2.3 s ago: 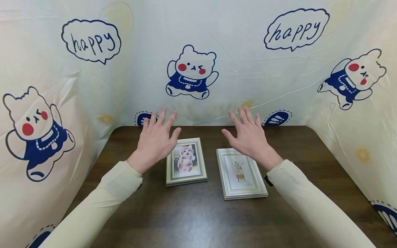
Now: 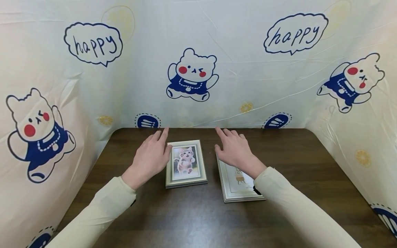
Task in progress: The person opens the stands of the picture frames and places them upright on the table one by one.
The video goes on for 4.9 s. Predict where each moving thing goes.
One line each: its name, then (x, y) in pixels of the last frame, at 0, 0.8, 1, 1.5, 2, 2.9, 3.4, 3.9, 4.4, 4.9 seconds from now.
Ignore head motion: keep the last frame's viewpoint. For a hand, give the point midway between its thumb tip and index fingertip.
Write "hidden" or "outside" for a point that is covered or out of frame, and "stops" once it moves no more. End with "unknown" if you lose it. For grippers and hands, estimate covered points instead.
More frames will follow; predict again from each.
left hand: (163, 137) (155, 151) (156, 156) (160, 164) (163, 170) (163, 176) stops
right hand: (211, 136) (205, 142) (204, 144) (200, 149) (196, 154) (193, 157) (193, 157) (194, 161) stops

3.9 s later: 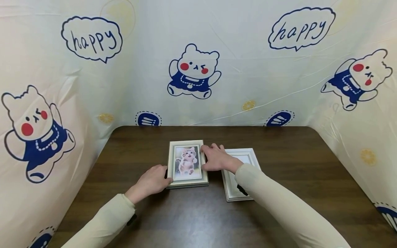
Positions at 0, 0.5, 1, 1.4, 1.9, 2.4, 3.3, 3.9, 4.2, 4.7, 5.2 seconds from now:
left hand: (164, 177) (164, 177) (164, 177) (163, 177) (162, 175) (161, 173) (159, 171) stops

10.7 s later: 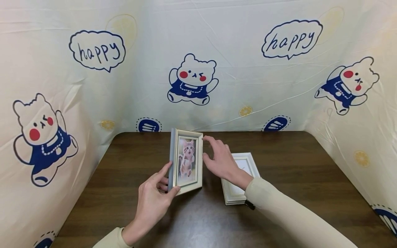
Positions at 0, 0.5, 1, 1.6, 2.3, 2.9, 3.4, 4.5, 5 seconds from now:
left hand: (169, 175) (170, 176) (172, 176) (176, 178) (180, 180) (183, 181) (184, 181) (187, 182) (188, 181)
right hand: (197, 146) (182, 144) (178, 144) (177, 142) (178, 139) (178, 138) (179, 139) (181, 137) (181, 135)

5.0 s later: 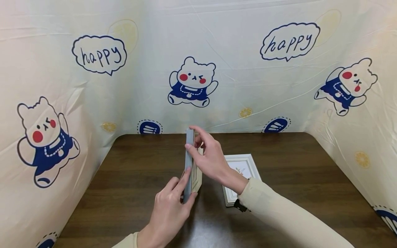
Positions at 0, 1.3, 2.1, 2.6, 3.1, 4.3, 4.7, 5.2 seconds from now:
left hand: (188, 181) (192, 182) (176, 163) (179, 165) (181, 167) (181, 167) (179, 166) (177, 164)

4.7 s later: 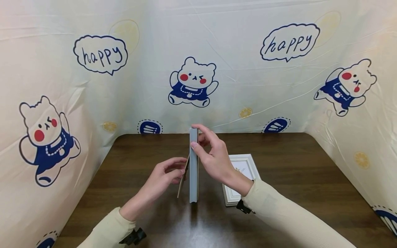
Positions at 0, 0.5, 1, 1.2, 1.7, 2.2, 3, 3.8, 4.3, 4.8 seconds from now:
left hand: (179, 165) (177, 164) (175, 162) (175, 162) (173, 161) (173, 159) (176, 162) (185, 174) (188, 177) (191, 180)

